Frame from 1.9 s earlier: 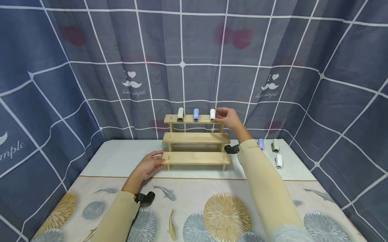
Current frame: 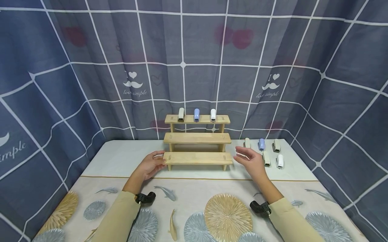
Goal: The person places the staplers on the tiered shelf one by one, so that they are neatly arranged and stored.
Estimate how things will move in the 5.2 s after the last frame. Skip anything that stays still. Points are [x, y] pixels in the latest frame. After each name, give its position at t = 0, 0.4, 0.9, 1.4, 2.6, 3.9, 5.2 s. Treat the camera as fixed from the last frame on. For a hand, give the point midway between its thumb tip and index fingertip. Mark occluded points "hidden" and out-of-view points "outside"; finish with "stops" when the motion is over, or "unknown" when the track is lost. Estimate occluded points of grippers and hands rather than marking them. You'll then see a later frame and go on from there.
white mini stapler: [279, 161] [279, 161] [279, 161] [279, 161] [280, 160] [280, 160] [270, 163]
right hand: [235, 153] [246, 161] [262, 165] [279, 160] [280, 160] [279, 163] [269, 165]

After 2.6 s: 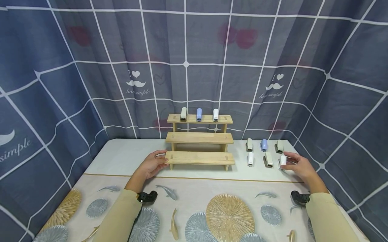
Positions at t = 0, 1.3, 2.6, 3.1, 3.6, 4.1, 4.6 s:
white mini stapler: [283, 161] [283, 161] [272, 164] [263, 167] [250, 168] [236, 166] [219, 158]
right hand: [283, 161] [282, 164] [272, 166] [262, 168] [249, 170] [235, 167] [217, 160]

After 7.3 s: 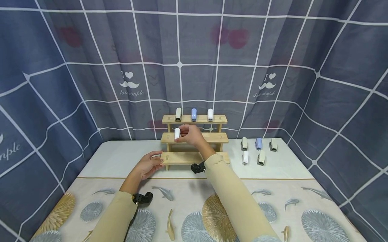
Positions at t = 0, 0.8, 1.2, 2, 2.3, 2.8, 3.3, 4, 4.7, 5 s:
right hand: [174, 136] [183, 136] [198, 145] [235, 153] [247, 152] [257, 150] [262, 152] [260, 156] stops

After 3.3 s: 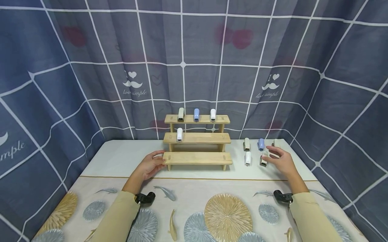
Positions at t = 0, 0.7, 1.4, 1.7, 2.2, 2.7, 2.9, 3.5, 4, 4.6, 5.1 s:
cream mini stapler: [264, 159] [264, 158] [264, 158] [263, 159] [261, 160] [255, 162] [251, 162] [238, 161] [225, 156] [212, 146] [202, 135]
right hand: [265, 153] [263, 157] [263, 159] [263, 160] [260, 161] [255, 163] [251, 164] [237, 162] [223, 157] [210, 147] [200, 137]

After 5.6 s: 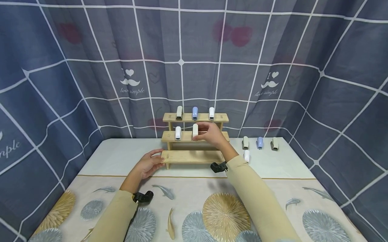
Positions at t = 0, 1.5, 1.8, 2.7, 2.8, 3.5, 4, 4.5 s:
right hand: [192, 132] [199, 135] [206, 140] [232, 156] [236, 157] [246, 156] stops

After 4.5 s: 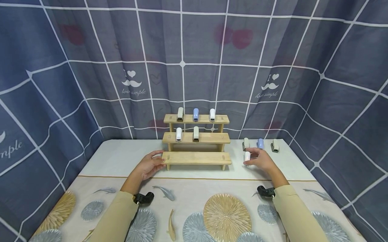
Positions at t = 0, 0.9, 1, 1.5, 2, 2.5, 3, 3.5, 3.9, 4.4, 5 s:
white mini stapler: [247, 157] [247, 159] [247, 159] [247, 159] [245, 160] [240, 158] [232, 157] [224, 153] [219, 145] [217, 137] [214, 133]
right hand: [244, 158] [246, 160] [247, 160] [246, 161] [244, 161] [239, 160] [231, 158] [223, 153] [218, 146] [215, 138] [212, 134]

